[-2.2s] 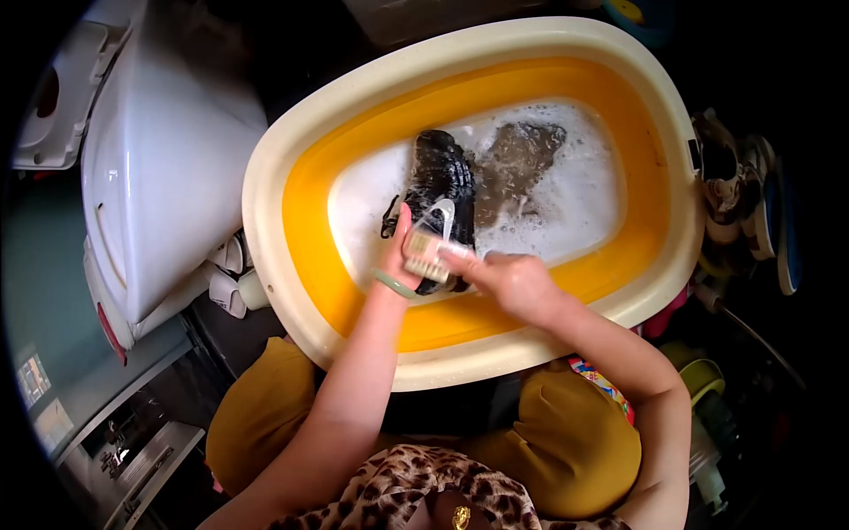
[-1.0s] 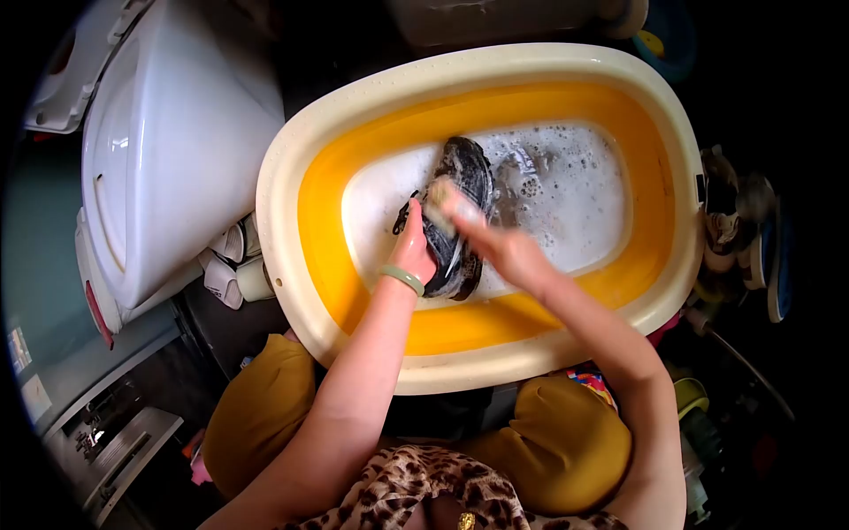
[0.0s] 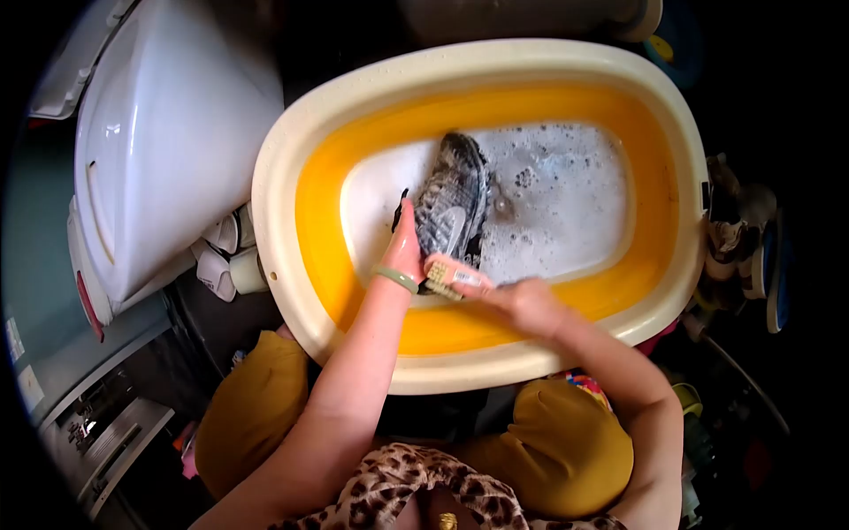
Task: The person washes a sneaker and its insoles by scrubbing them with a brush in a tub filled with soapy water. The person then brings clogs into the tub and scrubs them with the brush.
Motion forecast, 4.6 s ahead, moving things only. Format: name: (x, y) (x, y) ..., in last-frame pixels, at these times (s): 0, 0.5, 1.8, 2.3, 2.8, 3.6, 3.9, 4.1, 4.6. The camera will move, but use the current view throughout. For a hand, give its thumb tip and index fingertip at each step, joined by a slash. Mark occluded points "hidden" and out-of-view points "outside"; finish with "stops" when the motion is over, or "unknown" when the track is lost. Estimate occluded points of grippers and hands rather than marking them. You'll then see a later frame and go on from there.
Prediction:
black sneaker with white swoosh: (452, 209) (446, 220) (434, 238) (439, 237) (442, 243) (427, 236) (416, 238) (417, 232) (425, 233)
pink scrub brush: (463, 278) (559, 175) (462, 243) (560, 171) (485, 183) (523, 144) (461, 187) (448, 278) (455, 207)
left hand: (396, 173)/(432, 181) (430, 207)/(433, 196) (414, 223)/(418, 216) (422, 229)/(425, 217) (431, 233)/(432, 219) (402, 213)/(410, 210) (390, 209)/(402, 207) (388, 209)/(399, 206) (400, 208)/(409, 207)
right hand: (485, 278)/(453, 266) (547, 200)/(557, 171) (479, 253)/(453, 231) (555, 188)/(553, 165) (497, 191)/(482, 168) (522, 153)/(513, 126) (472, 205)/(456, 177) (480, 273)/(443, 264) (478, 222)/(455, 205)

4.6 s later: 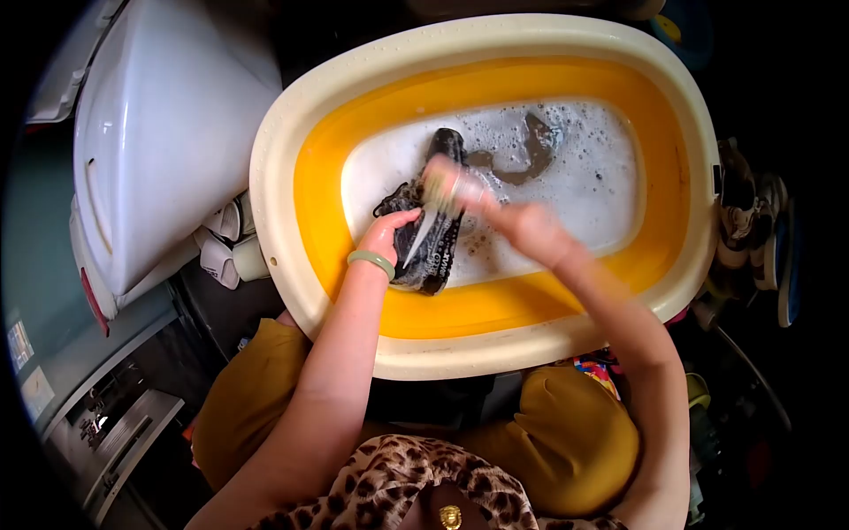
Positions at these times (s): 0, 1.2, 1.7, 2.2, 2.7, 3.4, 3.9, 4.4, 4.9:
black sneaker with white swoosh: (430, 216) (461, 196) (463, 203) (465, 203) (463, 199) (458, 188) (463, 190) (465, 190) (470, 179)
pink scrub brush: (459, 188) (487, 238) (485, 177) (473, 150) (513, 125) (539, 194) (489, 160) (482, 167) (462, 222)
left hand: (404, 190)/(412, 189) (418, 170)/(445, 165) (421, 169)/(447, 165) (416, 160)/(448, 157) (406, 157)/(449, 157) (419, 178)/(440, 166) (422, 161)/(449, 152) (409, 157)/(453, 149) (415, 162)/(450, 159)
right hand: (483, 204)/(459, 187) (511, 238)/(485, 221) (511, 190)/(483, 172) (480, 163)/(462, 136) (526, 142)/(507, 115) (556, 199)/(546, 176) (493, 171)/(483, 145) (485, 178)/(474, 150) (467, 241)/(449, 211)

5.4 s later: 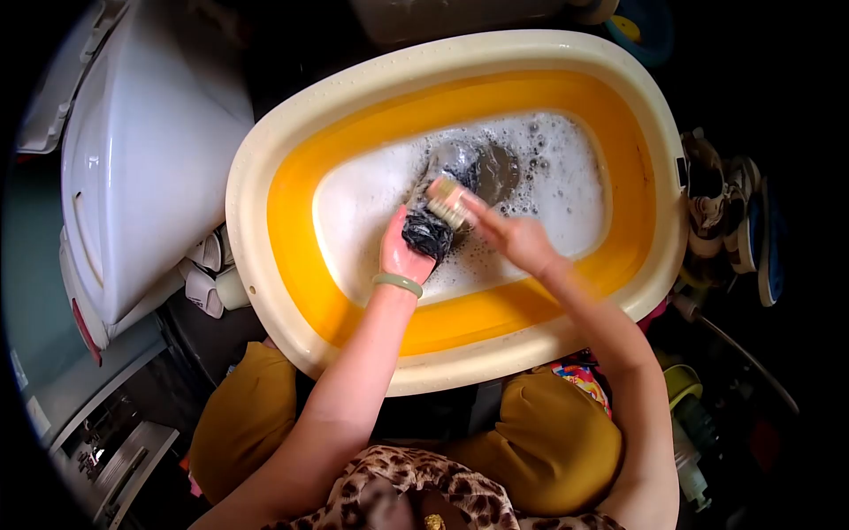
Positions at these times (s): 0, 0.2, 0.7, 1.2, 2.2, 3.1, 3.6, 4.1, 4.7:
black sneaker with white swoosh: (439, 212) (422, 202) (409, 203) (428, 195) (454, 208) (412, 204) (433, 202) (435, 210) (444, 212)
pink scrub brush: (459, 203) (528, 153) (481, 199) (424, 215) (471, 161) (530, 164) (429, 230) (450, 171) (427, 233)
left hand: (388, 185)/(411, 179) (373, 191)/(394, 179) (362, 193)/(385, 180) (367, 176)/(402, 167) (406, 185)/(433, 177) (357, 189)/(389, 175) (369, 189)/(402, 185) (375, 183)/(411, 176) (444, 217)/(446, 204)
right hand: (469, 211)/(456, 183) (517, 165)/(519, 135) (486, 206)/(475, 171) (435, 230)/(417, 206) (474, 165)/(471, 137) (510, 185)/(503, 149) (448, 235)/(432, 201) (453, 178)/(438, 153) (440, 253)/(420, 227)

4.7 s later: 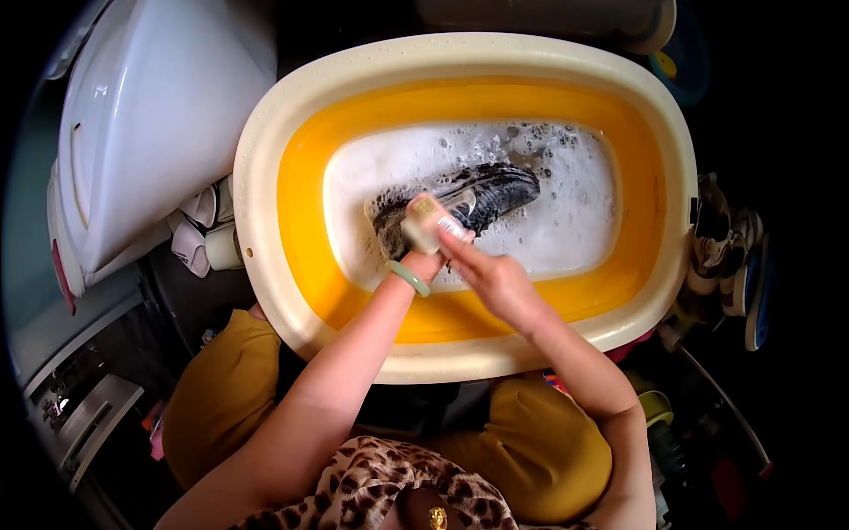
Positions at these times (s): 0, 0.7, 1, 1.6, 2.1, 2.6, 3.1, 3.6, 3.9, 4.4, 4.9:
black sneaker with white swoosh: (455, 205) (451, 202) (444, 200) (456, 223) (471, 222) (473, 238) (407, 226) (417, 233) (424, 230) (441, 231) (429, 222)
pink scrub brush: (439, 224) (547, 197) (512, 179) (465, 146) (480, 127) (507, 187) (527, 215) (485, 189) (519, 166) (543, 225) (467, 246)
left hand: (455, 211)/(457, 197) (446, 213)/(445, 191) (420, 177)/(411, 165) (452, 185)/(441, 142) (472, 193)/(474, 155) (448, 241)/(447, 232) (482, 189)/(459, 206) (460, 160)/(460, 167) (471, 170)/(463, 187) (434, 262)/(436, 257) (423, 230)/(423, 219)
right hand: (448, 246)/(433, 216) (542, 202)/(550, 179) (515, 191)/(511, 161) (481, 162)/(467, 137) (484, 145)/(477, 116) (513, 179)/(505, 161) (534, 229)/(534, 198) (487, 196)/(480, 172) (524, 176)/(517, 152) (566, 240)/(552, 209) (461, 238)/(442, 210)

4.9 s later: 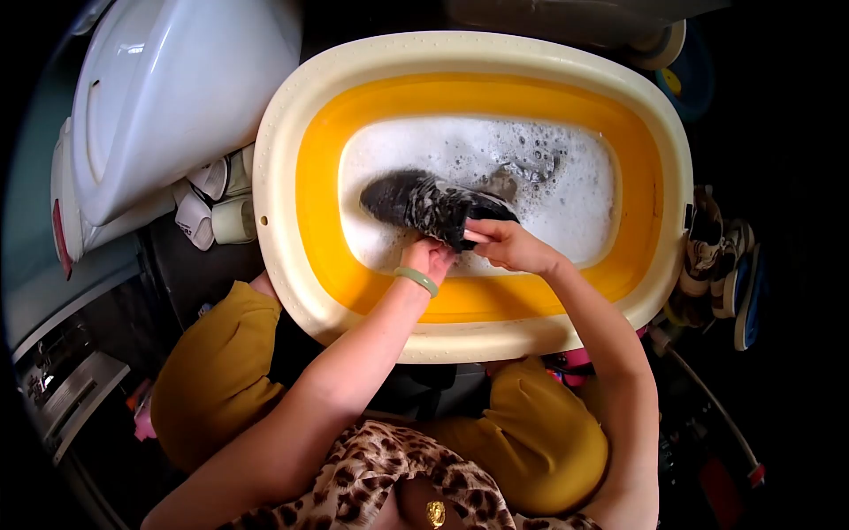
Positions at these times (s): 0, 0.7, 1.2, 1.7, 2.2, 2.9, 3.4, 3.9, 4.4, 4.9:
black sneaker with white swoosh: (438, 209) (452, 164) (418, 134) (448, 150) (431, 134) (403, 169) (425, 157) (495, 175) (488, 177) (456, 174)
pink scrub brush: (474, 235) (476, 229) (479, 224) hidden hidden (511, 213) (549, 201) stops
left hand: (429, 218)/(430, 208) (434, 179)/(449, 153) (392, 135)/(412, 107) (427, 149)/(417, 105) (419, 151)/(412, 99) (378, 141)/(433, 134) (406, 179)/(429, 136) (470, 206)/(466, 149) (461, 195)/(462, 154) (440, 180)/(443, 154)
right hand: (468, 226)/(452, 198) (502, 216)/(485, 195) (493, 215)/(482, 191) (498, 219)/(484, 201) (482, 218)/(462, 205) (522, 220)/(508, 195) (455, 214)/(451, 197) (477, 219)/(489, 169) (479, 210)/(481, 179) (480, 215)/(480, 213)

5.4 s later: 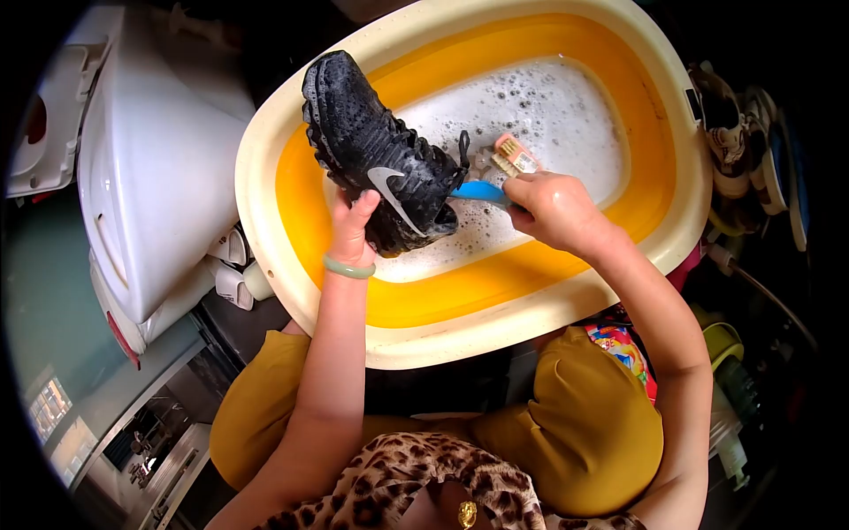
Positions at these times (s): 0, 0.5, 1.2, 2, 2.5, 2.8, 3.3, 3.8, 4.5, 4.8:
black sneaker with white swoosh: (381, 159) (315, 183) (312, 184) (405, 180) (434, 176) (443, 180) (434, 154) (434, 154) hidden hidden
black and blue insole: (480, 193) (482, 181) (442, 206) (514, 191) (530, 163) (530, 163) (530, 163) (530, 163) hidden hidden
black sneaker with white swoosh: hidden hidden hidden hidden (256, 71) (256, 71) (257, 39) (280, 264) hidden hidden
left hand: (365, 167)/(356, 133) (286, 180)/(317, 147) (277, 183)/(308, 147) (366, 190)/(390, 169) (390, 182)/(415, 174) (394, 181)/(421, 175) (367, 168)/(350, 162) (265, 219)/(332, 131) (204, 508)/(61, 309) (186, 493)/(67, 279)
right hand: (510, 189)/(516, 183) (520, 204)/(513, 180) (458, 206)/(438, 192) (504, 149)/(503, 145) (435, 41)/(424, 36) (269, 49)/(256, 41) (277, 12)/outside (448, 288)/(425, 239) (541, 94)/(503, 36) (576, 57)/outside

